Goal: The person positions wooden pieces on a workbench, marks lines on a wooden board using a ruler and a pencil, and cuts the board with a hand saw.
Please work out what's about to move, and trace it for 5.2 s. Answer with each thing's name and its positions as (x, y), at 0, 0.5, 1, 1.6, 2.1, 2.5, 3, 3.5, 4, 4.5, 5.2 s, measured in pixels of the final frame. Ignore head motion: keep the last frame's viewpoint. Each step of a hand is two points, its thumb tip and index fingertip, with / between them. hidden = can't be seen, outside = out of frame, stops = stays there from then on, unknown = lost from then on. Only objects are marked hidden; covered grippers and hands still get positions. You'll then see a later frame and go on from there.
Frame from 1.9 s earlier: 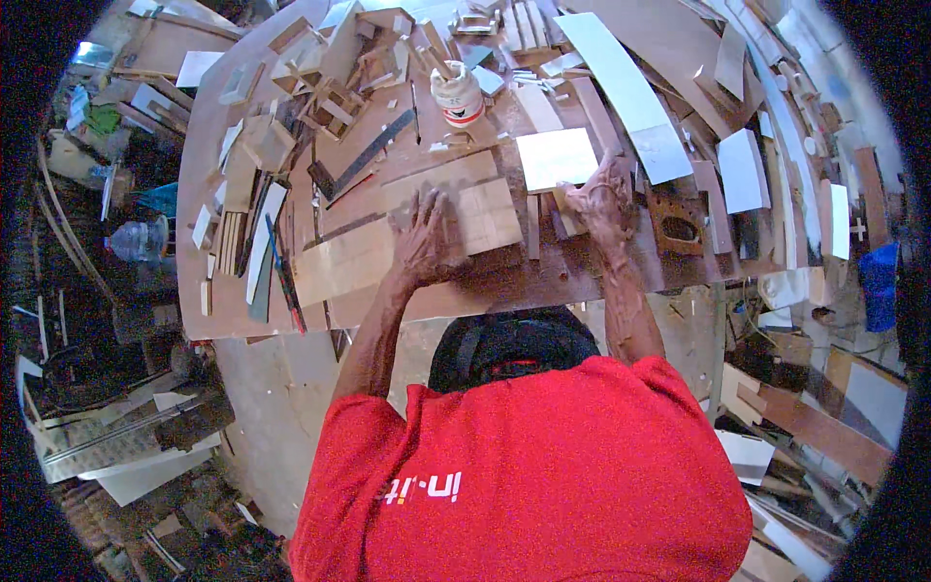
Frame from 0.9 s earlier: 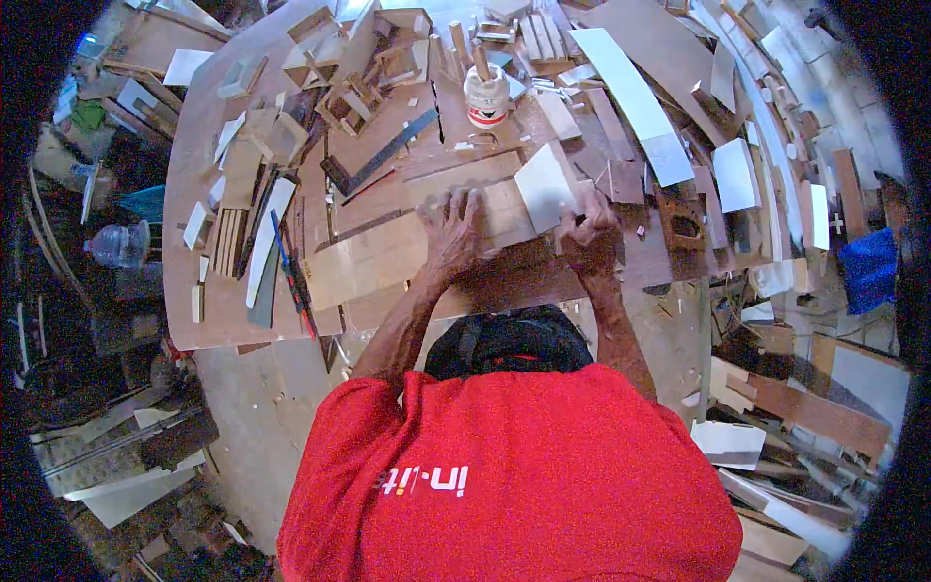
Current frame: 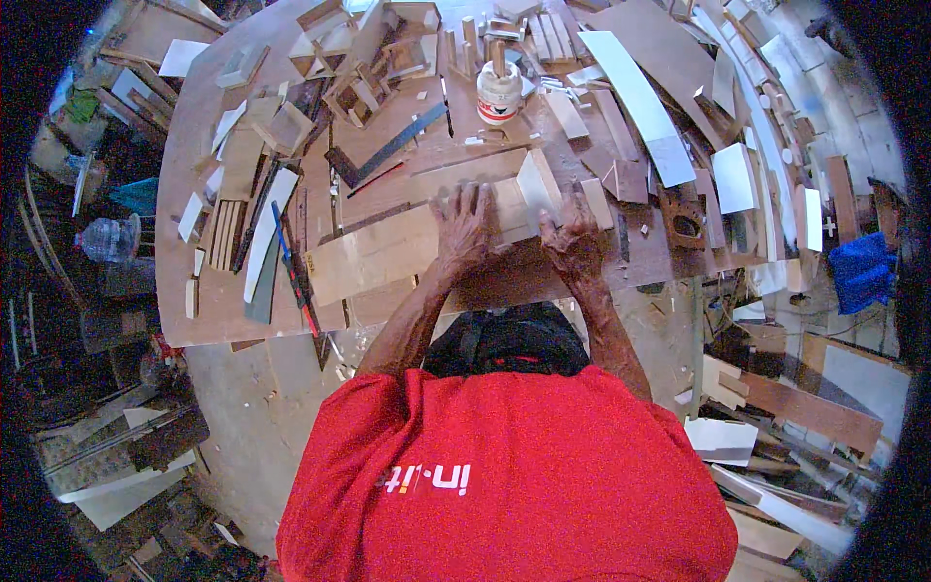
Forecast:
white-faced square wooden block: (538, 185) (537, 187) (531, 193) (516, 196) stops
left hand: (507, 245)/(482, 185) (506, 241)/(482, 185) (517, 228)/(496, 177) (534, 243)/(512, 175) (526, 245)/(512, 182) (519, 242)/(504, 177) (517, 241)/(499, 176) (520, 242)/(507, 175) stops
right hand: (543, 215)/(570, 192) (542, 216)/(567, 195) (530, 234)/(547, 215) (546, 254)/(543, 220) (545, 257)/(540, 225) (549, 253)/(540, 225) (552, 253)/(541, 225) (552, 256)/(541, 227) stops

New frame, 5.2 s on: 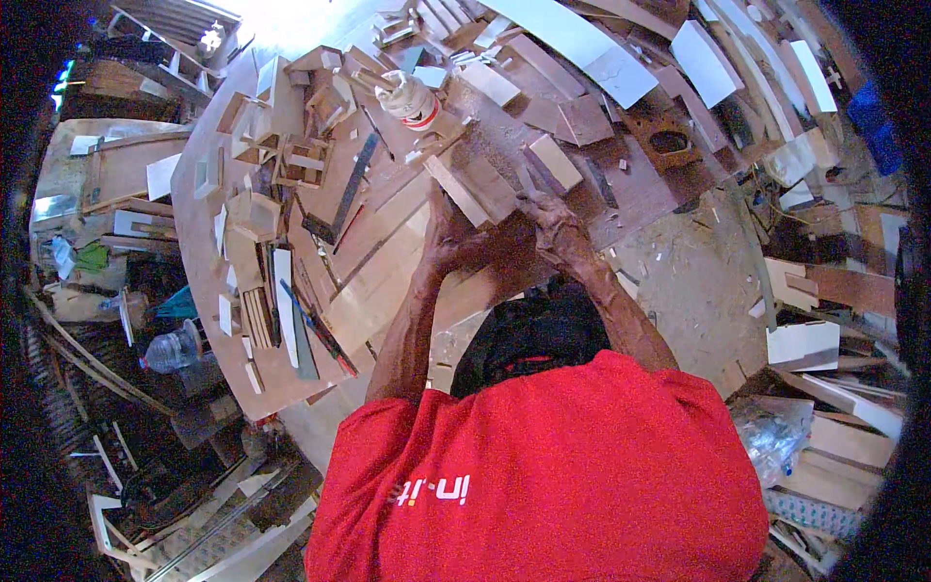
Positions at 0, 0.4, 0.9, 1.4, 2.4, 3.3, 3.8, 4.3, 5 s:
white-faced square wooden block: (470, 186) (470, 185) (466, 185) (468, 185) (470, 186) (475, 185) (459, 191) (462, 189) (555, 122)
left hand: (497, 228)/(453, 170) (496, 228)/(455, 174) (490, 227)/(449, 169) (495, 227)/(448, 170) (470, 195)/(461, 172) (489, 225)/(450, 180) (481, 224)/(452, 187) (476, 220)/(448, 183) (416, 196)/(384, 178)
right hand: (540, 237)/(520, 204) (536, 230)/(518, 199) (503, 195)/(494, 177) (503, 197)/(497, 163) (492, 242)/(493, 224) (494, 234)/(502, 215) (477, 233)/(485, 200) (479, 235)/(485, 207) (560, 144)/(573, 142)

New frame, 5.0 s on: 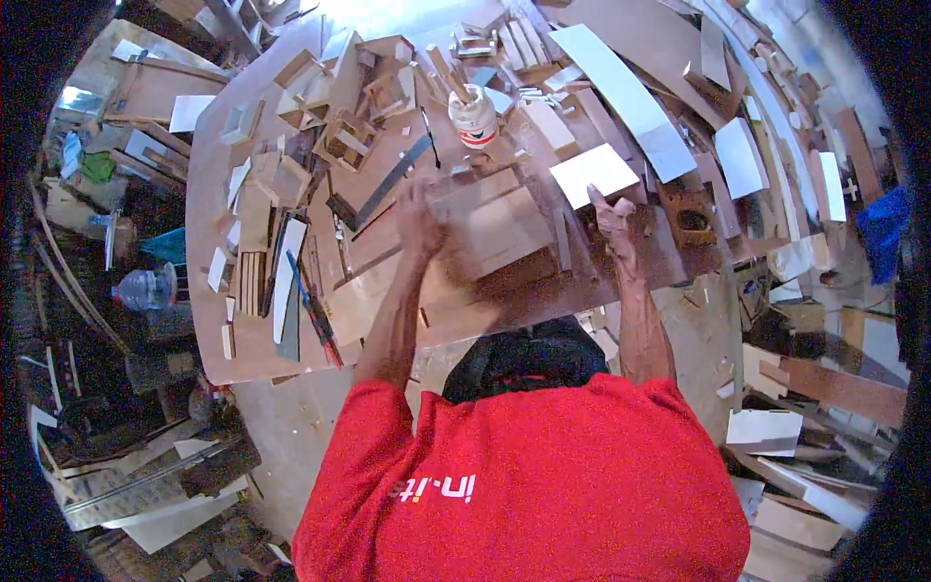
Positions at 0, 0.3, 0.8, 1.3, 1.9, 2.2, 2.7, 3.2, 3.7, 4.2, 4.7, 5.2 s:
red pencil: (374, 220) (374, 220) (374, 220) (374, 220) (369, 221) (361, 211) (447, 199) (597, 240) stops
thin metal ruler: hidden hidden hidden hidden (303, 233) (254, 217) (366, 183) (499, 214) (539, 244) stops
left hand: (448, 209)/(423, 182) (396, 200)/(377, 182) (324, 260)/(313, 256) (331, 263)/(320, 261) (319, 241)/(318, 240) (270, 219)/(264, 215) (376, 174)/(377, 170) (498, 270)/(484, 211) (493, 303)/(481, 259) (518, 306)/(498, 269) stops
right hand: (592, 198)/(603, 199) (596, 188)/(595, 210) (575, 206)/(575, 214) (415, 220)/(424, 208) (386, 229)/(376, 222) (381, 219)/(376, 210) (454, 204)/(460, 195) (588, 234)/(597, 243) (597, 252)/(603, 251) (604, 248)/(596, 236) stops

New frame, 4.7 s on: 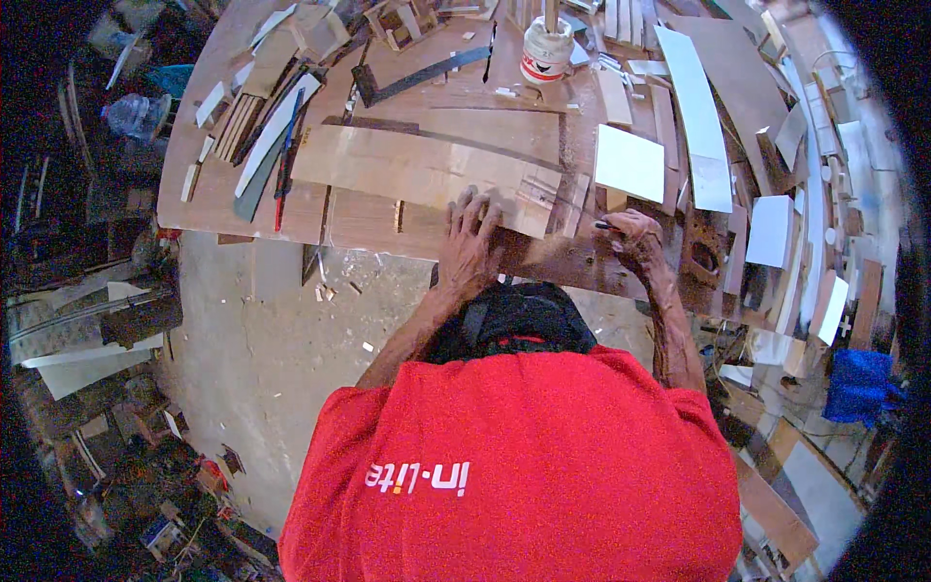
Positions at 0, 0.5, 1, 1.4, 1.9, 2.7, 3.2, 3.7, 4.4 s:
red pencil: (610, 226) (610, 226) (610, 226) (609, 224) (583, 178) (606, 202) (604, 202) (603, 202) (611, 217)
thin metal ruler: (557, 198) (557, 198) (557, 198) (557, 198) (561, 168) (557, 175) (546, 180) (544, 181) (543, 196)
left hand: (499, 250)/(497, 209) (498, 246)/(498, 208) (485, 249)/(487, 223) (517, 272)/(520, 245) (505, 232)/(508, 231) (504, 215)/(519, 214) stops
right hand: (606, 235)/(605, 222) (604, 234)/(607, 222) (606, 237)/(608, 224) (605, 231)/(607, 222) (569, 176)/(580, 181) (589, 203)/(604, 202) (585, 203)/(600, 195) (583, 206)/(584, 183) (591, 222)/(585, 196)

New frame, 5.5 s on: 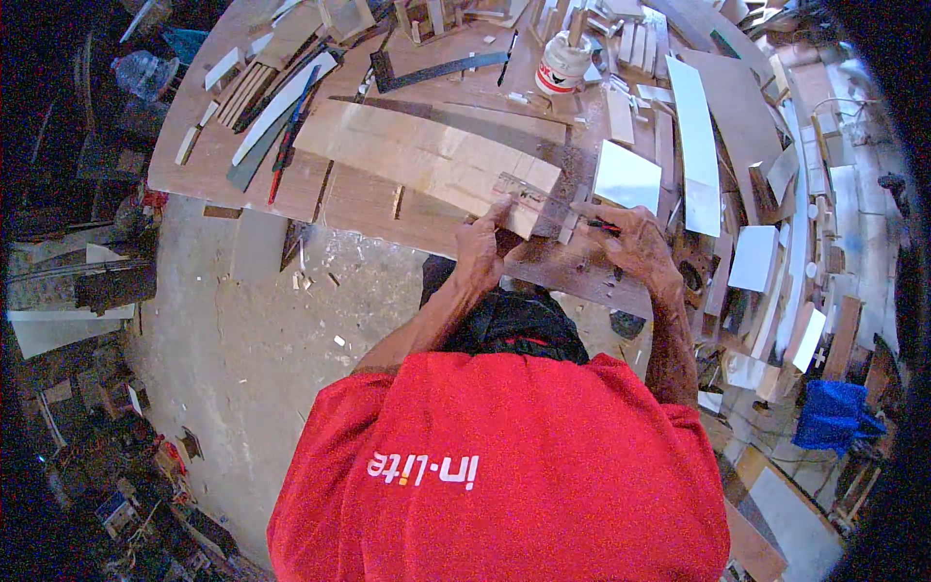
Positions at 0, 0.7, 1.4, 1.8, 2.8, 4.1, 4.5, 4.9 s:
red pencil: (605, 227) (605, 227) (604, 225) (651, 174) (580, 204) (580, 205) (612, 170) (538, 147)
right hand: (587, 232)/(580, 208) (584, 233)/(578, 211) (584, 230)/(581, 209) (625, 163)/(615, 165) (559, 207)/(569, 206) (558, 209)/(570, 207) (610, 146)/(602, 160) (525, 149)/(532, 161)

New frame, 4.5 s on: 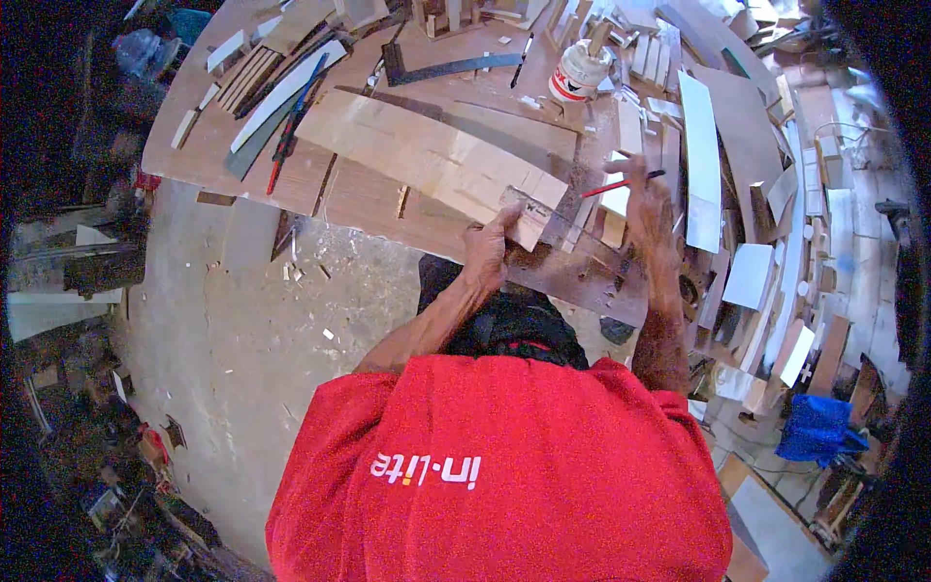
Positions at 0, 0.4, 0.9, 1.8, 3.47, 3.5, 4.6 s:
red pencil: (623, 183) (551, 155) (521, 156) (572, 161) (558, 226) (559, 226) (563, 216)
thin metal ruler: (550, 208) (547, 213) (545, 214) (547, 215) (546, 182) stops
left hand: (508, 207)/(518, 209) (512, 210)/(512, 215) (516, 211)/(521, 217) (518, 209)/(517, 216) (410, 142)/(407, 129) (412, 143)/(410, 128) (407, 89)/(401, 79)
right hand: (624, 160)/(612, 172) (538, 156)/(544, 168) (509, 166)/(526, 162) (549, 163)/(548, 154) (539, 211)/(557, 194) stops

